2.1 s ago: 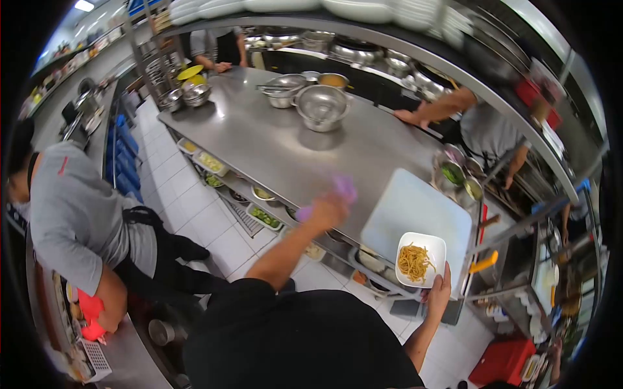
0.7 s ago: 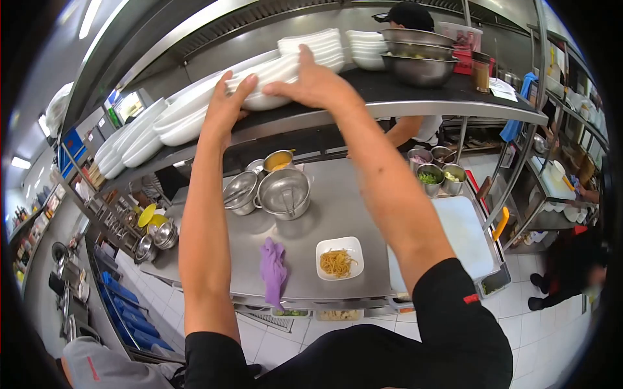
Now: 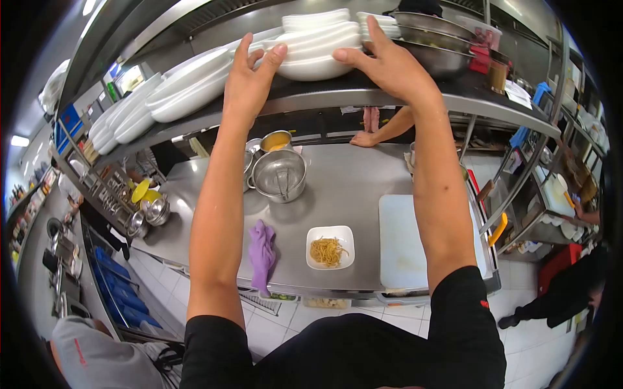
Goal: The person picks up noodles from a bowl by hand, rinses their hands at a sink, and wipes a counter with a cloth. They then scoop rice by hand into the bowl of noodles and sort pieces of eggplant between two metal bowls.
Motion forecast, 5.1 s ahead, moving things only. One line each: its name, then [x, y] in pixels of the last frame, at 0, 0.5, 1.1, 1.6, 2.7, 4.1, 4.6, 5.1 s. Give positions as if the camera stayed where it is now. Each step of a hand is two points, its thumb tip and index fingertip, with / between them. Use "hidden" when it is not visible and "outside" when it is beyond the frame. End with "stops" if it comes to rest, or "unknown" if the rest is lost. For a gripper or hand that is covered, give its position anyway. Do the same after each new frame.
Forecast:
white square bowl of noodles: [330, 247] [330, 247] [330, 247] [328, 247] [329, 251] [292, 233] [258, 253] [195, 255]
pinch of yellow noodles: hidden hidden hidden hidden hidden [276, 226] [216, 226] [170, 229]
left hand: [290, 51]/[252, 42] [257, 98]/[224, 73] [299, 323]/[291, 313] [313, 314]/[309, 301] [336, 262]/[322, 257] [275, 230]/[272, 225] [224, 232]/[226, 228] [155, 239]/[163, 232]
right hand: [331, 57]/[368, 26] [337, 67]/[364, 28] [341, 234]/[344, 219] [345, 235]/[341, 222] [333, 238]/[327, 230] [304, 215]/[296, 211] [263, 226]/[254, 221] [207, 239]/[208, 234]

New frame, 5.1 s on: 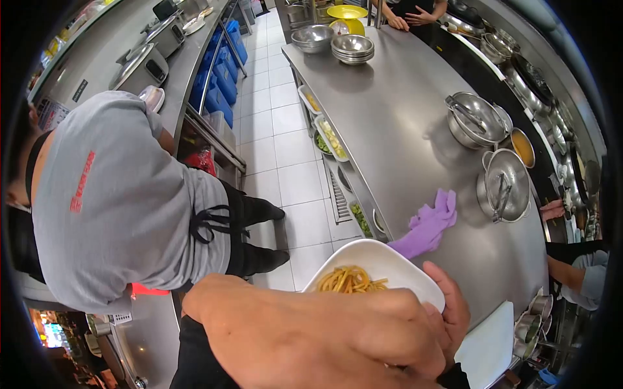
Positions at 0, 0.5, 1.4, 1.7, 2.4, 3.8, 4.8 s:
white square bowl of noodles: [375, 277] [349, 165] [295, 55] [286, 49] [371, 94] hidden hidden
pinch of yellow noodles: [428, 298] [308, 122] [251, 13] hidden hidden hidden hidden
left hand: outside [316, 139]/[352, 133] [257, 18]/[267, 14] [261, 12]/[270, 9] [296, 29]/[302, 29] [187, 61]/[186, 64] [166, 64]/[163, 68]
right hand: [426, 304]/[429, 267] [388, 178]/[391, 156] [314, 40]/[320, 39] [310, 34]/[317, 33] [387, 88]/[395, 87] [193, 40]/[189, 40] [125, 54]/[121, 55]

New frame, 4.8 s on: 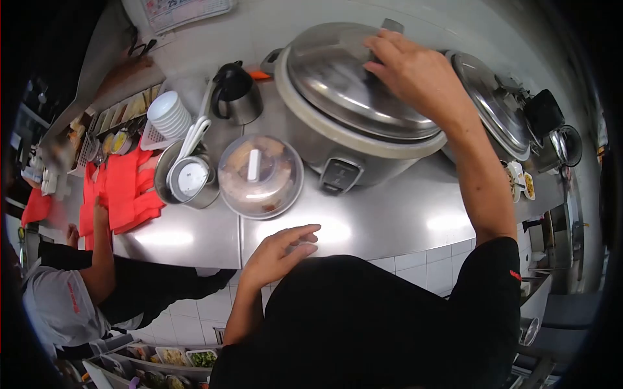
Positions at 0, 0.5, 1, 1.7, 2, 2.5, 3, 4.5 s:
steel rice cooker lid: [362, 80] [394, 46] [415, 44] [442, 43] [443, 47] [446, 43] [416, 43] hidden
clump of white rice: hidden hidden hidden hidden hidden hidden [332, 98] outside
left hand: [311, 249]/[315, 228] [383, 107]/[374, 93] unknown
right hand: [376, 60]/[375, 41] outside unknown

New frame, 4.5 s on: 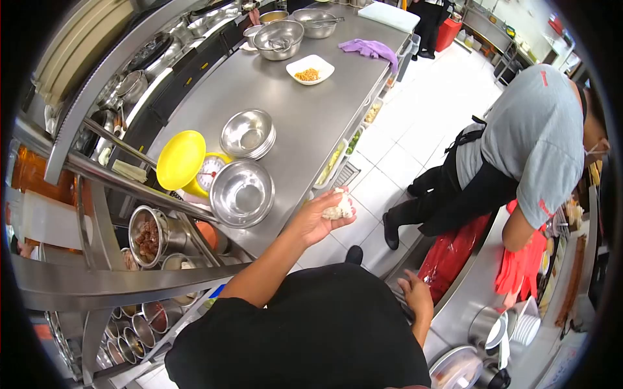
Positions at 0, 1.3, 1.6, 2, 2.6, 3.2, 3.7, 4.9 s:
white square bowl of noodles: [310, 70] [321, 92] [325, 90] [325, 90] [327, 88] [321, 102] [298, 205] outside
clump of white rice: [338, 206] [304, 78] [317, 92] [318, 94] [319, 92] [318, 101] [290, 207] outside
left hand: [338, 194]/[346, 188] [310, 75]/[303, 75] [329, 97]/[323, 92] [317, 101]/[310, 94] [318, 98]/[313, 92] [315, 108]/[311, 105] [288, 212]/[273, 208] outside
right hand: [400, 280]/[406, 271] [325, 82]/[315, 80] [326, 83]/[316, 81] [325, 83]/[315, 82] [327, 81]/[318, 80] [327, 86]/[316, 86] [291, 170]/[273, 177] [174, 372]/[171, 371]

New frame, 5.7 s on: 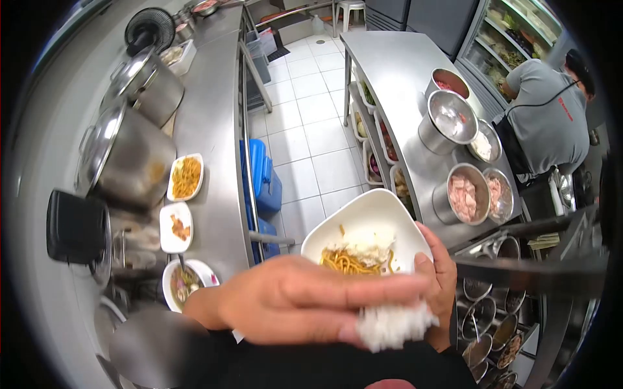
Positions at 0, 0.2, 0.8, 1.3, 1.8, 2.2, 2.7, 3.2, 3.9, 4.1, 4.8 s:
white square bowl of noodles: [368, 245] [355, 186] [327, 58] [324, 34] [325, 11] [359, 21] [381, 42] [381, 38] [380, 39] [380, 38] [373, 31]
left hand: [353, 335]/[412, 273] [371, 182]/[424, 104] [322, 39]/[323, 35] [308, 22]/[311, 20] [317, 5]/[319, 4] outside [354, 6]/[359, 10] [372, 23]/[377, 24] [370, 29]/[376, 30] [369, 29]/[378, 28] [375, 30]/[378, 32]
right hand: [421, 254]/[417, 226] [405, 181]/[401, 161] [348, 53]/[347, 49] [338, 31]/[342, 30] [339, 14]/[342, 12] [364, 26]/[373, 26] [373, 43]/[381, 50] [374, 40]/[381, 46] [372, 41]/[380, 47] [371, 40]/[379, 48] [361, 34]/[370, 43]

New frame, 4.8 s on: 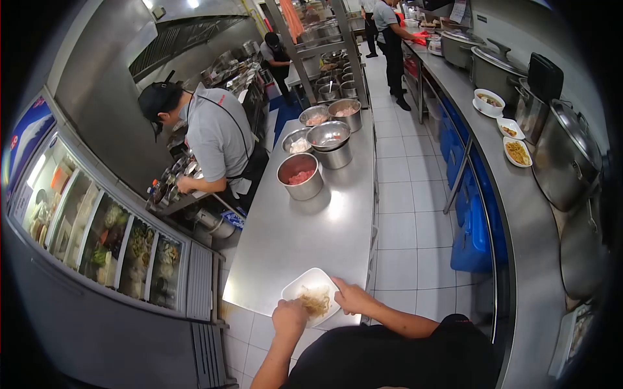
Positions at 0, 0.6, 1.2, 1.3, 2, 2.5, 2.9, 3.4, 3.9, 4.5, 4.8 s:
white square bowl of noodles: [311, 298] [321, 296] [326, 306] [311, 299] [319, 313] [318, 308] [315, 311] [314, 303] [321, 275] [379, 307] [473, 306]
pinch of yellow noodles: hidden [306, 297] [269, 324] [253, 340] [246, 323] hidden hidden hidden hidden hidden hidden
left hand: [304, 307]/[300, 305] [300, 297]/[300, 289] [262, 328]/[259, 264] [251, 346]/[268, 276] [241, 325]/[250, 269] [284, 334]/[289, 304] [301, 317]/[297, 301] [310, 319]/[306, 303] [303, 322]/[301, 307] [312, 333]/[318, 320] [350, 332]/[360, 318]
right hand: [338, 293]/[333, 279] [346, 285]/[339, 269] [361, 289]/[348, 259] [363, 295]/[351, 259] [361, 301]/[358, 259] [352, 295]/[347, 257] [345, 300]/[335, 275] [341, 296]/[333, 276] [345, 277]/[346, 258] [400, 326]/[414, 306] [478, 332]/[496, 318]

